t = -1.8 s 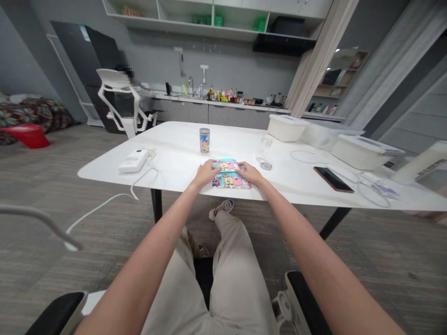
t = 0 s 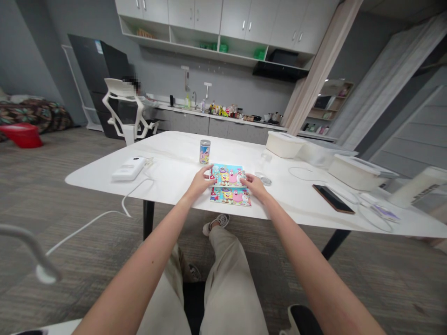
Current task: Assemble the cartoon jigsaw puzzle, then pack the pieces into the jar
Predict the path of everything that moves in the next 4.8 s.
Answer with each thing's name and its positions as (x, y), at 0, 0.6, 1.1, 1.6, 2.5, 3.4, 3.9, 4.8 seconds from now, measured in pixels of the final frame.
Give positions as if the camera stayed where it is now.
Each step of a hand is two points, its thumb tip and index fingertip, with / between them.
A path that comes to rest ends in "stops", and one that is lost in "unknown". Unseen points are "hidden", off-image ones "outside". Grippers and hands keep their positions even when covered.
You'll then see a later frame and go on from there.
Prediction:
curled cartoon picture sheet: (228, 176) (229, 172) (228, 172) (229, 172) (209, 168) (212, 170) (215, 172) (216, 172)
left hand: (217, 181)/(214, 165) (220, 177)/(213, 176) (218, 176)/(212, 175) (218, 177)/(211, 174) (205, 174)/(201, 169) (205, 176)/(204, 168) (210, 176)/(205, 171) (222, 203)/(223, 185)
right hand: (239, 179)/(239, 176) (239, 176)/(242, 180) (239, 176)/(243, 181) (239, 177)/(243, 181) (241, 182)/(241, 183) (240, 183)/(240, 184) stops

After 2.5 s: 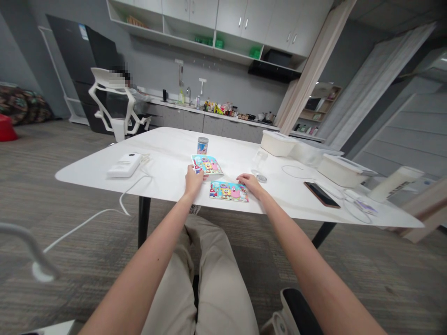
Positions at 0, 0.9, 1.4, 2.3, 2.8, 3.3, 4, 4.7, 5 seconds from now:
left hand: (203, 172)/(198, 166) (203, 174)/(201, 166) (208, 174)/(203, 169) (220, 200)/(221, 182) (221, 198)/(220, 182) (221, 195)/(220, 182) (221, 197)/(220, 183) (222, 195)/(220, 184) (222, 193)/(221, 186)
right hand: (237, 179)/(237, 181) (237, 180)/(236, 182) (237, 181)/(236, 182) (234, 181)/(233, 182) (227, 201)/(227, 182) (227, 199)/(228, 183) (228, 195)/(228, 184) (228, 199)/(228, 184) (228, 199)/(228, 184)

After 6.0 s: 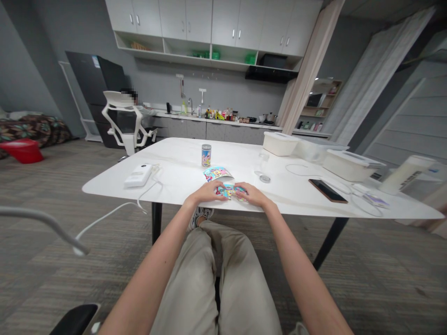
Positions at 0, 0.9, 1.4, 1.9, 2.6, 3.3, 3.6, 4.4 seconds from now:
left hand: (227, 200)/(226, 190) (226, 200)/(226, 190) (227, 198)/(231, 191) (227, 198)/(232, 193) (226, 197)/(229, 190) (219, 190)/(223, 186) stops
right hand: (235, 194)/(233, 188) (234, 201)/(233, 190) (236, 196)/(235, 196) (237, 190)/(236, 194) (237, 196)/(236, 198) (236, 194)/(232, 194) (237, 195)/(232, 195) (237, 193)/(229, 192)

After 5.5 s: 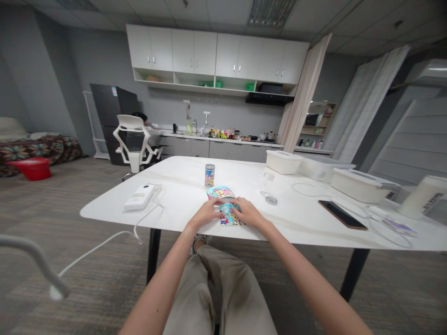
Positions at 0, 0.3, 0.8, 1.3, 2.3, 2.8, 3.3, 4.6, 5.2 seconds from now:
left hand: (223, 217)/(224, 207) (219, 211)/(221, 207) (215, 208)/(218, 204) (221, 209)/(224, 207) (223, 214)/(225, 208) (225, 212)/(226, 211) (224, 209)/(224, 211) (223, 207)/(223, 208) (217, 204)/(219, 202)

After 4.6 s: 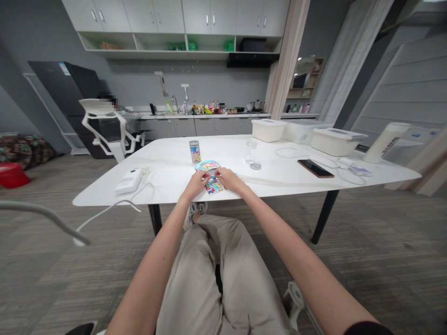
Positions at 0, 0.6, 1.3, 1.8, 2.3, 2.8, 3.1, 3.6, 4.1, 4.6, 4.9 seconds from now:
left hand: (209, 177)/(210, 178) (204, 176)/(206, 174) (213, 181)/(216, 177) (215, 184)/(219, 183) (207, 180)/(211, 179) (206, 181)/(208, 180) (208, 182)/(209, 181) (205, 179)/(206, 178) (209, 180)/(210, 180) (207, 179)/(208, 180) (203, 177)/(205, 178)
right hand: (216, 176)/(214, 176) (220, 176)/(215, 175) (219, 176)/(215, 175) (222, 173)/(219, 172) (223, 174)/(217, 175) (216, 181)/(214, 180) (212, 185)/(212, 181) stops

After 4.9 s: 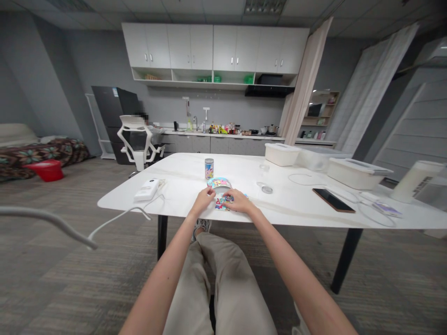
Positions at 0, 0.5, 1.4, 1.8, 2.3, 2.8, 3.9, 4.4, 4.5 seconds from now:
cartoon jigsaw puzzle: (222, 202) (223, 202) (222, 200) (223, 201) (226, 201) (229, 202) (230, 202) (233, 202) (234, 201)
left hand: (214, 194)/(216, 195) (221, 199)/(221, 198) (209, 195)/(212, 189) (219, 200)/(216, 198) (219, 200)/(218, 200) (221, 202)/(218, 200) (220, 199)/(218, 199) (223, 198)/(220, 199) (221, 195)/(218, 196)
right hand: (223, 204)/(223, 198) (227, 201)/(224, 197) (232, 196)/(228, 195) (233, 197)/(225, 195) (234, 194)/(226, 191) (226, 200)/(222, 201) stops

